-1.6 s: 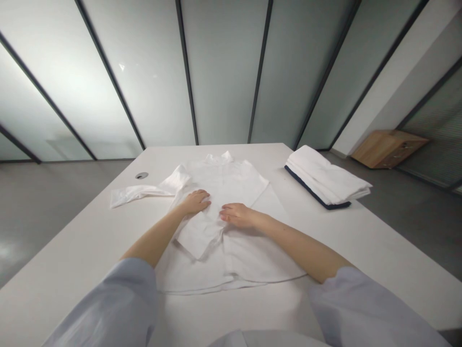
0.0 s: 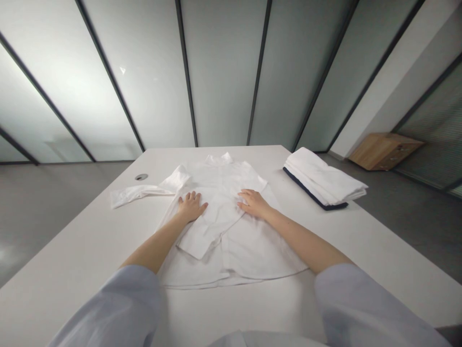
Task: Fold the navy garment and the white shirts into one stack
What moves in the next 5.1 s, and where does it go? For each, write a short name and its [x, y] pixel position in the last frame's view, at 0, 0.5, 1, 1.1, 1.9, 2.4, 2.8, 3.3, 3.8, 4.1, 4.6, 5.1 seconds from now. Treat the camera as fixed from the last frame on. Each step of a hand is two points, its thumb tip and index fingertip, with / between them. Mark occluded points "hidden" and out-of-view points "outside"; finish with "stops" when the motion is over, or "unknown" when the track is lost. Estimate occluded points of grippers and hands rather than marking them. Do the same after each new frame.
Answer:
left hand: [206, 204]/[200, 196] [189, 185]/[180, 180] [161, 173]/[159, 170] [183, 178]/[180, 169] [213, 200]/[215, 194] [213, 201]/[214, 195] [213, 200]/[214, 195] [199, 194]/[202, 184] [176, 189]/[181, 184] [180, 190]/[183, 185] [213, 199]/[205, 188] [214, 202]/[205, 190]

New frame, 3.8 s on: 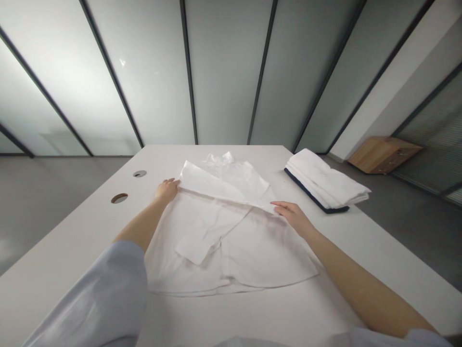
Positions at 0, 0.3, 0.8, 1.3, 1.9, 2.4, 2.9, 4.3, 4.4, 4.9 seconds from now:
white long-sleeved shirt: [222, 208] [222, 208] [222, 209] [224, 213] [223, 230] [223, 244] [227, 248] stops
left hand: [175, 187]/[180, 182] [178, 188]/[181, 183] [212, 198]/[204, 186] [213, 202]/[204, 189] [202, 190]/[194, 182] [196, 195]/[186, 188] [209, 191]/[204, 182] unknown
right hand: [274, 208]/[268, 206] [274, 222]/[269, 221] [255, 209]/[254, 199] [254, 215]/[255, 204] [248, 195]/[249, 187] [251, 204]/[255, 194] [245, 189]/[247, 182] [245, 177]/[241, 179] [246, 176]/[241, 180] [241, 185]/[244, 184]

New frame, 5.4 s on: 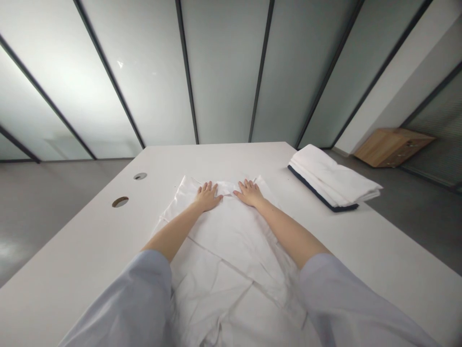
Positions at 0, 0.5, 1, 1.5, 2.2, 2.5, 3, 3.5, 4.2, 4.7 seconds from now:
white long-sleeved shirt: [230, 251] [226, 233] [226, 209] [222, 193] [222, 185] stops
left hand: [222, 196]/[216, 185] [232, 205]/[222, 192] [226, 198]/[218, 194] [224, 193]/[216, 185] [216, 201]/[210, 193] [215, 203]/[211, 199] [227, 223]/[215, 200] [212, 205]/[209, 201] [199, 203]/[195, 198] [193, 199]/[191, 190]
right hand: [233, 192]/[239, 183] [237, 190]/[239, 182] [232, 196]/[237, 187] [227, 199]/[233, 190] [235, 202]/[235, 192] [238, 211]/[237, 203] [231, 224]/[236, 201] [242, 208]/[239, 203] [242, 208]/[239, 203] [245, 205]/[242, 200]

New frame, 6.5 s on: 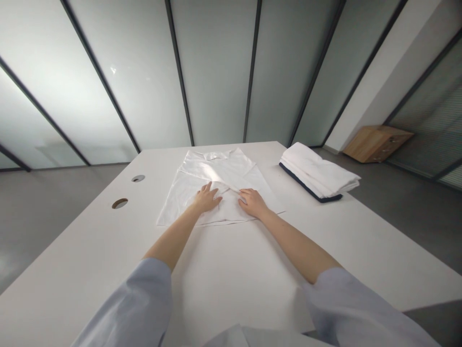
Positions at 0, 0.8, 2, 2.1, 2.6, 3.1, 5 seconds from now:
white long-sleeved shirt: [218, 183] [218, 183] [219, 184] [219, 184] [219, 184] [218, 178] [222, 196]
left hand: [220, 197]/[218, 190] [211, 187]/[209, 184] [208, 201]/[204, 195] [208, 201]/[204, 194] [212, 201]/[208, 204] [221, 210]/[213, 194] [183, 213]/[183, 213]
right hand: [239, 200]/[236, 195] [239, 199]/[237, 195] [238, 202]/[240, 194] [238, 201]/[240, 194] [237, 204]/[239, 204] [233, 207]/[236, 194] [267, 205]/[260, 205]

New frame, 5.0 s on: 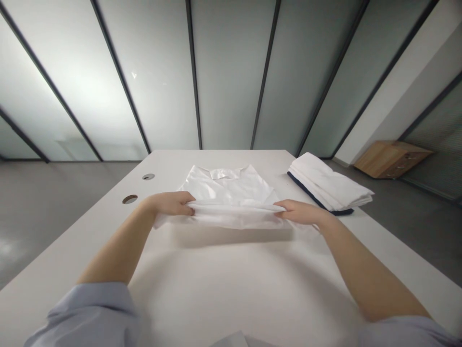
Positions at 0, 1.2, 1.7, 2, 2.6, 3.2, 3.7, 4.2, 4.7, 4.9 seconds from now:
white long-sleeved shirt: [230, 200] [227, 203] [227, 204] [227, 204] [224, 197] [233, 208] [231, 207] [229, 216] stops
left hand: [191, 214]/[190, 215] [213, 197]/[205, 191] [211, 199]/[204, 191] [217, 205]/[213, 202] [210, 201]/[207, 196] [223, 205]/[221, 208] [209, 200]/[204, 187] [205, 197]/[199, 187] [204, 193]/[204, 189] [203, 193]/[206, 191]
right hand: [275, 214]/[268, 213] [240, 198]/[242, 190] [241, 199]/[243, 193] [232, 205]/[229, 202] [230, 213]/[223, 212] [257, 193]/[253, 193] [255, 195]/[256, 193] [251, 196]/[253, 190] [251, 193]/[247, 190] [250, 197]/[244, 193]

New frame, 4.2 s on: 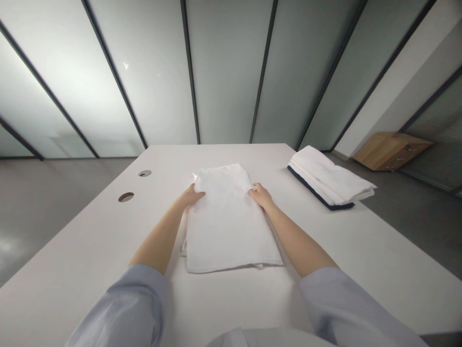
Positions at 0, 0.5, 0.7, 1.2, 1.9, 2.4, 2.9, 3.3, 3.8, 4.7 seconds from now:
white long-sleeved shirt: [227, 211] [226, 207] [224, 209] [225, 206] [236, 203] [232, 160] [231, 185] [232, 186] [232, 186] [231, 193]
left hand: [204, 193]/[198, 183] [202, 189]/[202, 185] [201, 189]/[204, 187] [203, 199]/[202, 185] [206, 177]/[199, 178] [205, 175]/[207, 168] [204, 203]/[208, 191] [209, 200]/[207, 192] [207, 200]/[207, 193] [203, 191]/[200, 188]
right hand: [250, 191]/[252, 186] [250, 188]/[246, 185] [249, 192]/[243, 189] [251, 198]/[245, 189] [265, 170]/[266, 169] [264, 175]/[260, 169] [260, 203]/[253, 194] [259, 201]/[256, 196] [257, 201]/[255, 198] [258, 193]/[260, 197]

